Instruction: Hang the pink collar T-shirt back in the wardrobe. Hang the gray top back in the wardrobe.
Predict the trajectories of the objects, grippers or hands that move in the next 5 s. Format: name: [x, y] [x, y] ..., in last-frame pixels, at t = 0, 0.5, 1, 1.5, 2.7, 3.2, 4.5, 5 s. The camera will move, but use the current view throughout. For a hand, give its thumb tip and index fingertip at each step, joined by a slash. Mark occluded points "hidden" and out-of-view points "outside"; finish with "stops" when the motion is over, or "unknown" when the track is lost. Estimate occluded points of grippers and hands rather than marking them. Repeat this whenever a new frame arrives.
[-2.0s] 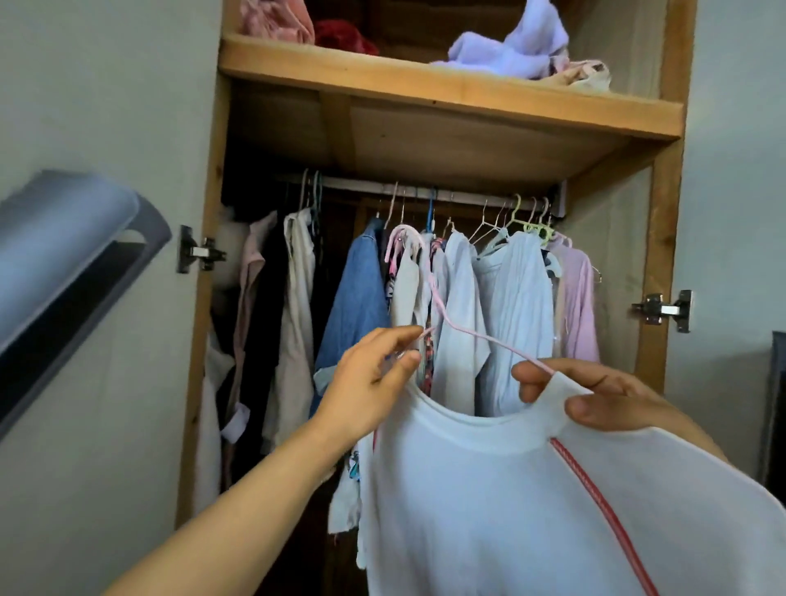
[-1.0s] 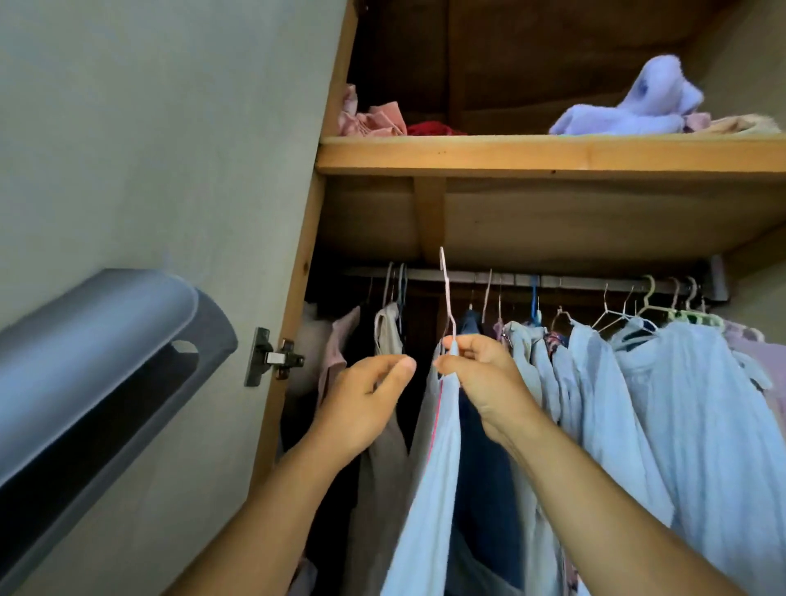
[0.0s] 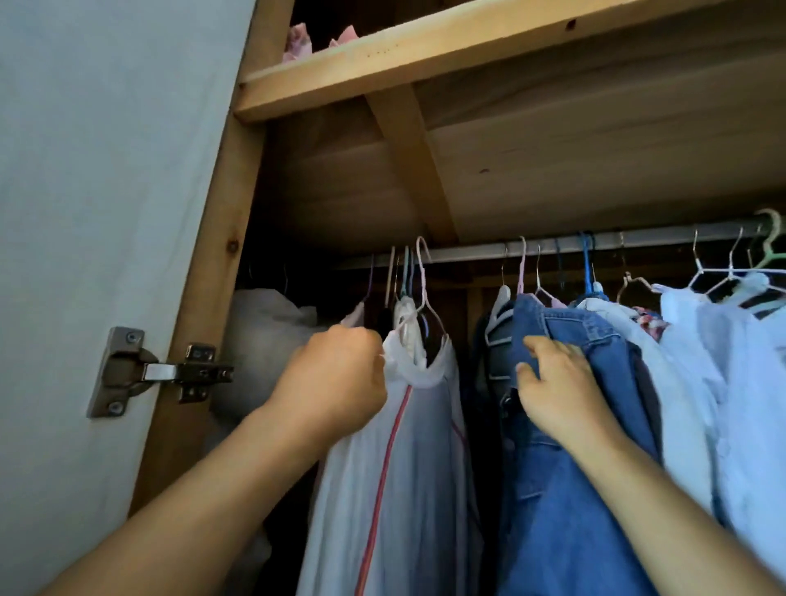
white top with red stripe: [393, 485] [398, 480] [400, 443] [374, 432] [373, 467] [384, 522] stops
blue denim jacket: [571, 473] [663, 475] [667, 436] [618, 423] [612, 449] [541, 535] stops
left hand: [373, 349]/[374, 363] [416, 315]/[411, 329] [415, 278]/[412, 287] [374, 277]/[377, 283] [382, 309]/[379, 311] [375, 468]/[350, 417] unknown
right hand: [520, 361]/[521, 338] [575, 370]/[573, 364] [536, 363]/[546, 343] [514, 364]/[529, 337] [504, 385]/[514, 346] [470, 464]/[469, 420] unknown

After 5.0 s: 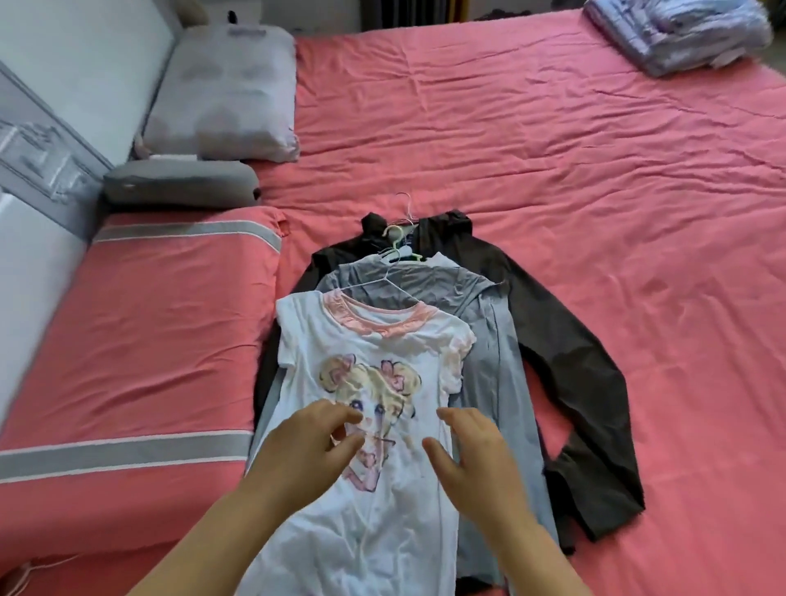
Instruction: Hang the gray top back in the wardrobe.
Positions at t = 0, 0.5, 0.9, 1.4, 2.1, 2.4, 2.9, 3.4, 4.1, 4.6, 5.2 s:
pink collar T-shirt: [366, 442] [366, 442] [367, 424] [364, 444] outside hidden hidden hidden hidden hidden hidden
left hand: [364, 426]/[368, 410] [381, 378]/[380, 371] [355, 374]/[353, 364] [350, 320]/[342, 267] unknown
right hand: [423, 432]/[432, 403] [423, 327]/[436, 306] [413, 326]/[424, 309] [459, 381]/[461, 383] unknown

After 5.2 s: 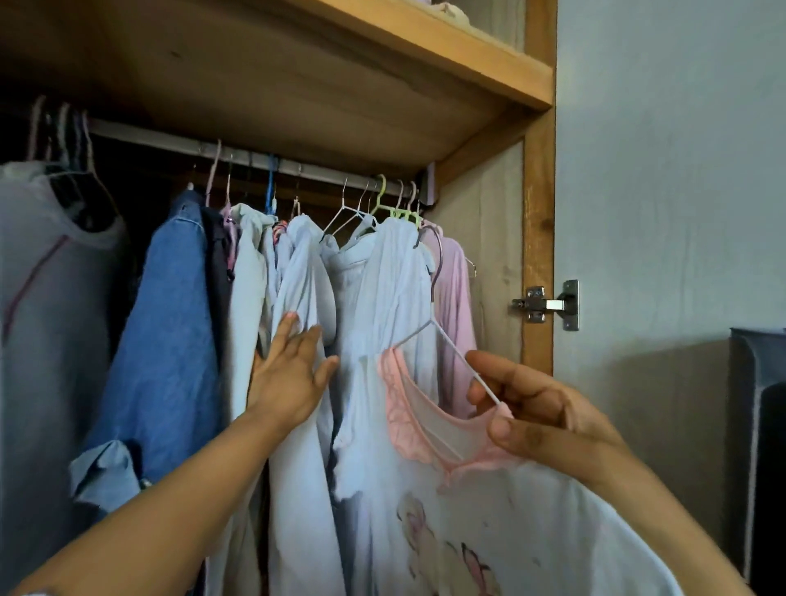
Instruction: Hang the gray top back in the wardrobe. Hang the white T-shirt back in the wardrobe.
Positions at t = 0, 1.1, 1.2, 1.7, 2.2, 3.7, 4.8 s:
pink collar T-shirt: [479, 522] [369, 322] [361, 319] [364, 306] [353, 310] hidden hidden
pale blue long-sleeve shirt: [301, 406] [284, 327] [279, 327] [292, 309] [287, 308] hidden hidden
left hand: [332, 350]/[314, 318] [300, 213]/[308, 214] [300, 212]/[307, 213] [314, 226]/[317, 217] [312, 240]/[311, 229] unknown
right hand: [518, 462]/[461, 366] [355, 231]/[354, 200] [348, 225]/[344, 196] [341, 229]/[344, 208] [323, 241]/[337, 223] unknown

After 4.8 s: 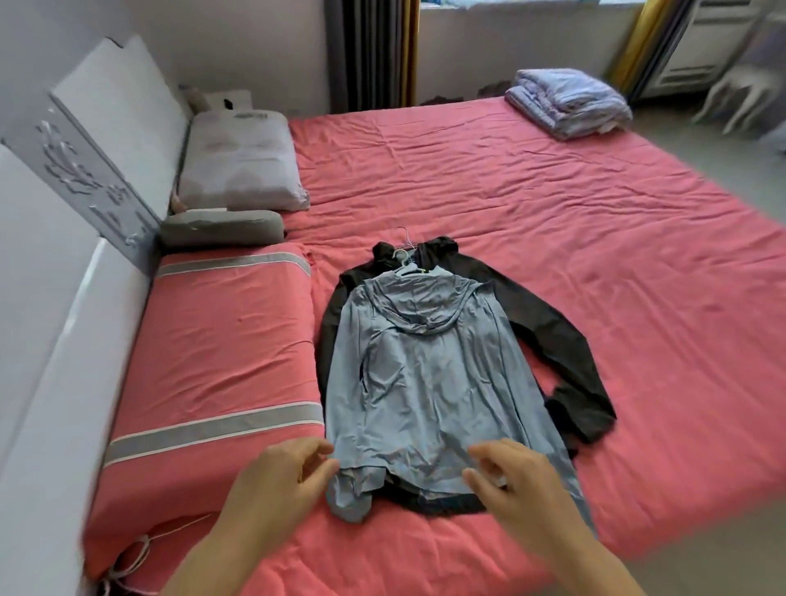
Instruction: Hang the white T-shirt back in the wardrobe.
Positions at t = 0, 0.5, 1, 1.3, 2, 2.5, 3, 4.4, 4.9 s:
gray hooded top: [430, 387] [430, 387] [430, 387] [418, 378] [433, 340] [364, 371] outside hidden hidden
left hand: [341, 464]/[340, 454] [415, 336]/[412, 338] [400, 322]/[398, 320] [395, 327]/[394, 324] [373, 302]/[364, 289] [202, 302]/[176, 296] unknown
right hand: [462, 473]/[460, 461] [460, 325]/[460, 318] [442, 284]/[448, 274] [439, 290]/[445, 273] [444, 255]/[444, 246] [334, 240]/[371, 243] unknown

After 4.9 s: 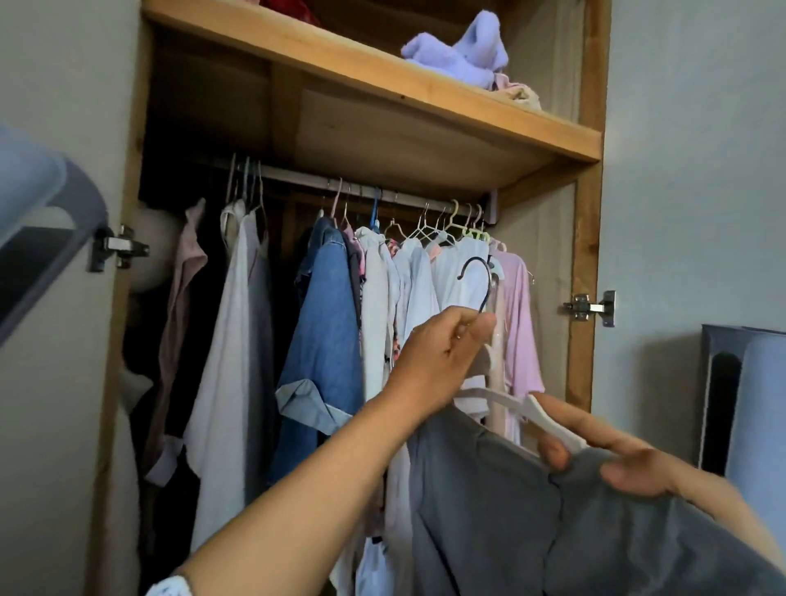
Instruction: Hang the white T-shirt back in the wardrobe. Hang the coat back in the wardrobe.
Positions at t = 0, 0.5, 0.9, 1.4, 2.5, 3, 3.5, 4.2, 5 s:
white top with red stripe: [233, 375] [233, 375] [233, 375] [233, 375] [261, 292] [258, 334] [248, 380] stops
gray hooded top: [540, 528] [471, 525] [406, 472] [314, 370] [312, 297] [298, 328] stops
left hand: [492, 314]/[486, 334] [392, 348]/[385, 337] [299, 352]/[301, 319] [269, 296]/[264, 269] [268, 253]/[269, 230] [270, 279]/[264, 255] [222, 457]/[211, 428] unknown

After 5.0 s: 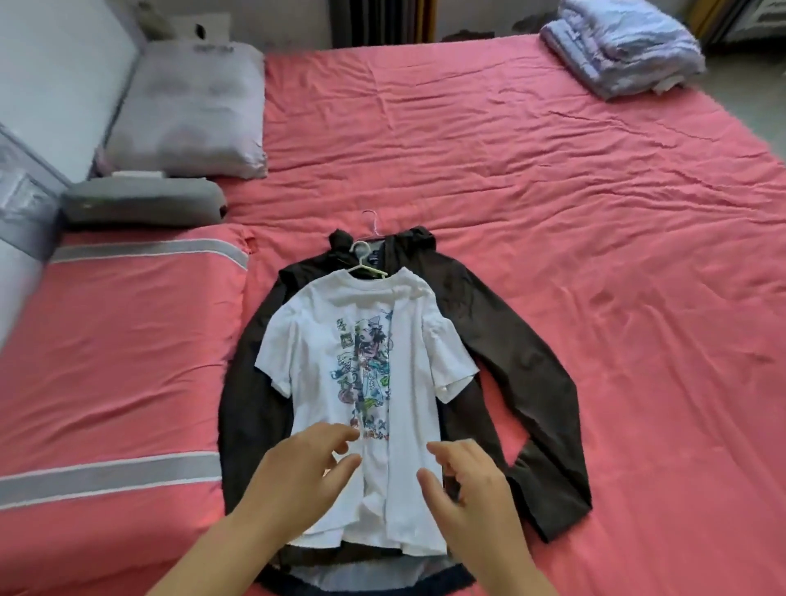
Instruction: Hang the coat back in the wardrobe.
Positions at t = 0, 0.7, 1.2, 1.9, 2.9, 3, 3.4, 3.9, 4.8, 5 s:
white graphic T-shirt: [366, 399] [366, 399] [369, 378] [368, 375] hidden hidden hidden hidden hidden hidden
left hand: [363, 451]/[368, 430] [362, 362]/[360, 356] [345, 353]/[343, 348] [324, 300]/[284, 258] unknown
right hand: [420, 469]/[419, 447] [404, 296]/[413, 286] [393, 296]/[404, 276] [397, 297]/[414, 305] unknown

